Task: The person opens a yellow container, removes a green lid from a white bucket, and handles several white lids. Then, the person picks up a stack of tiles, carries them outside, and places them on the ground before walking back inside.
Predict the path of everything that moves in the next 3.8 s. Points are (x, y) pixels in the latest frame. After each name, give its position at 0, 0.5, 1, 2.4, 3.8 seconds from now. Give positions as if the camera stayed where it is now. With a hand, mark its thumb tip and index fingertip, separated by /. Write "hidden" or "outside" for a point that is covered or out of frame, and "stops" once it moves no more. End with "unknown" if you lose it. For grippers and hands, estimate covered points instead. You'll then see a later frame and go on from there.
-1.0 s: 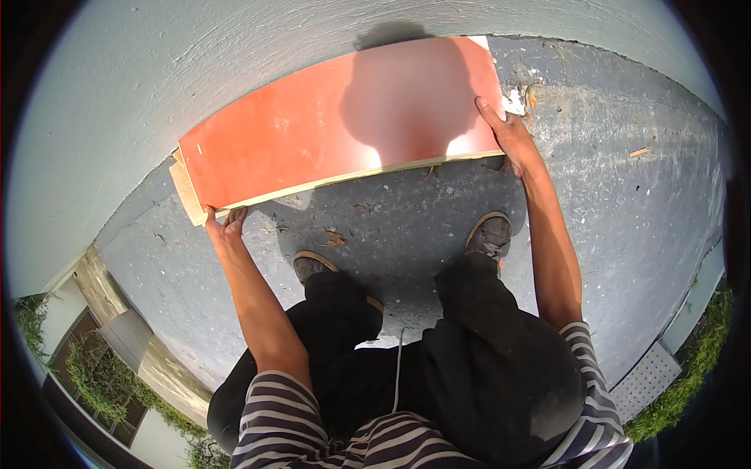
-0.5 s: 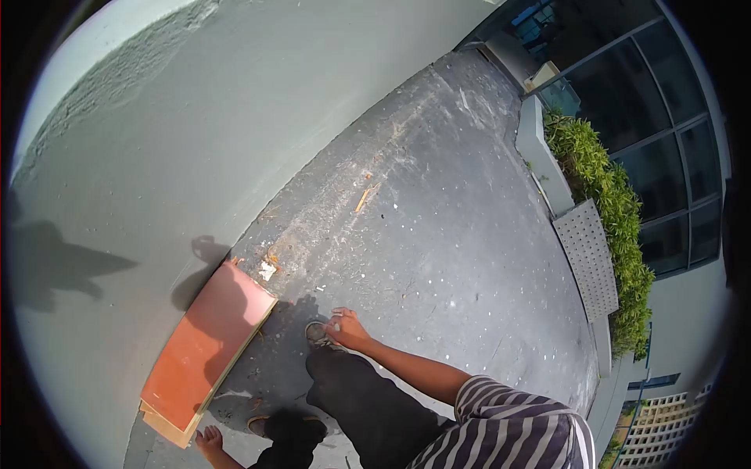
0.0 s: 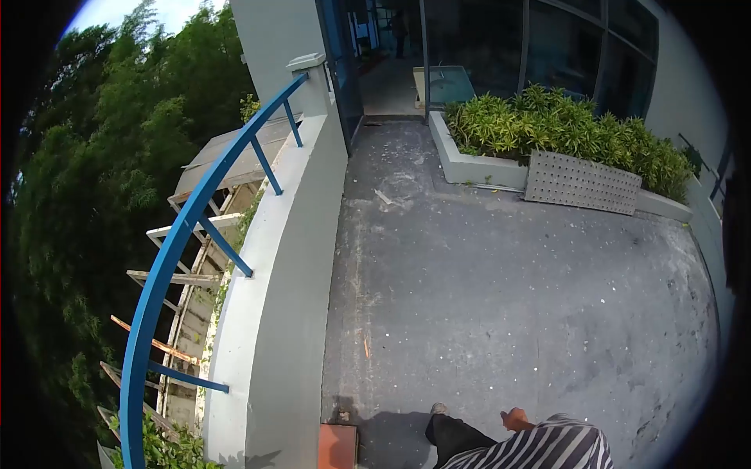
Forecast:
left hand: (355, 462)/(356, 462) (366, 362)/(368, 365) (336, 209)/(337, 214) (362, 94)/(363, 97) (372, 68)/(372, 70)
right hand: (501, 415)/(504, 424) (487, 307)/(485, 312) (469, 248)/(466, 255) (422, 120)/(420, 123) (405, 71)/(405, 73)

